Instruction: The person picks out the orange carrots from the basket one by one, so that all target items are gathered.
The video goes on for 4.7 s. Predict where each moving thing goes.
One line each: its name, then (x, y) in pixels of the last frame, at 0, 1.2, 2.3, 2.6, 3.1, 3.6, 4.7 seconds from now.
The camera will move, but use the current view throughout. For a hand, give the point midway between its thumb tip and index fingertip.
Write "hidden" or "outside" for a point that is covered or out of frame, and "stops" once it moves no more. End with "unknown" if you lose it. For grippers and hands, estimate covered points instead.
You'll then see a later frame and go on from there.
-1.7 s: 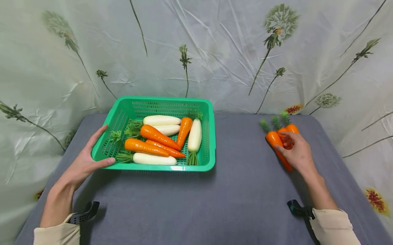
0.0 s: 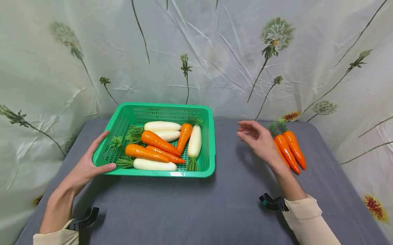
orange carrot: (159, 142) (159, 142) (159, 142) (159, 142) (161, 147) (165, 139) (210, 121)
right hand: (237, 130) (189, 130) (164, 141) (164, 144) (163, 148) (167, 142) (206, 126)

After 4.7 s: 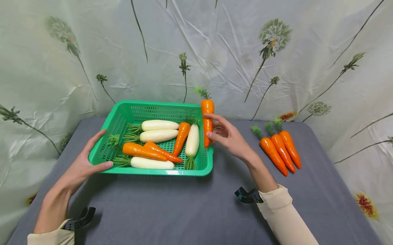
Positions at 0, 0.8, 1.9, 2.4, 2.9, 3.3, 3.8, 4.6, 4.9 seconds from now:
orange carrot: (208, 120) (228, 124) (246, 138) (251, 143) (256, 147) (260, 149) (261, 152) (264, 151) (265, 150)
right hand: (204, 125) (226, 130) (244, 144) (249, 149) (255, 153) (259, 156) (259, 158) (262, 160) (264, 160)

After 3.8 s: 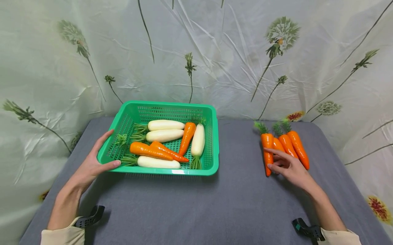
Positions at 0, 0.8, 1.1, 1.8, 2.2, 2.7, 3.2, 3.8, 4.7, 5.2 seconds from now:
right hand: (266, 159) (268, 161) (270, 160) (275, 159) (275, 158) (269, 149) (251, 136) (229, 130) (196, 135) (179, 139)

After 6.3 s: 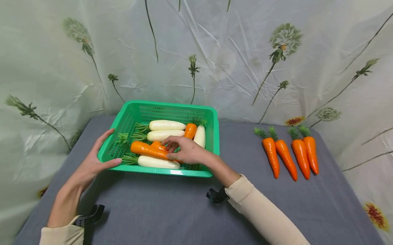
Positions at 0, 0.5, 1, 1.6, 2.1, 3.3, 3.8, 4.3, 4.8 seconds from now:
orange carrot: (150, 150) (151, 152) (153, 150) (164, 140) (176, 131) (215, 119) (229, 126) (238, 134) (243, 143)
right hand: (161, 153) (157, 155) (158, 154) (167, 145) (176, 139) (214, 128) (230, 135) (239, 142) (245, 150)

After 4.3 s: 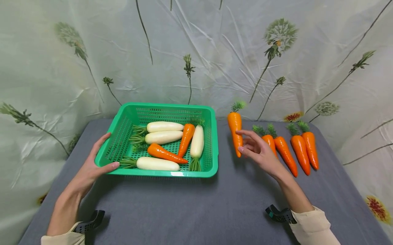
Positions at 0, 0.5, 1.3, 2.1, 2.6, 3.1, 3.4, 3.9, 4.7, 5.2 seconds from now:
orange carrot: (236, 133) (242, 141) (254, 151) (261, 153) (266, 151) (267, 151) (269, 150) (269, 150) (258, 152) (258, 152)
right hand: (237, 141) (244, 149) (256, 157) (263, 158) (267, 157) (265, 160) (265, 161) (270, 159) (249, 146) (235, 141)

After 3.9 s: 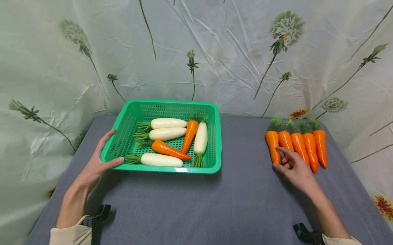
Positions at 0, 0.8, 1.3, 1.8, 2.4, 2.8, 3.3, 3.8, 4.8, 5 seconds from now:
orange carrot: (274, 148) (262, 149) stops
right hand: (274, 157) (253, 143) (239, 138) (226, 135) (206, 135) (194, 136) (181, 137) (175, 140) (175, 154) (175, 155)

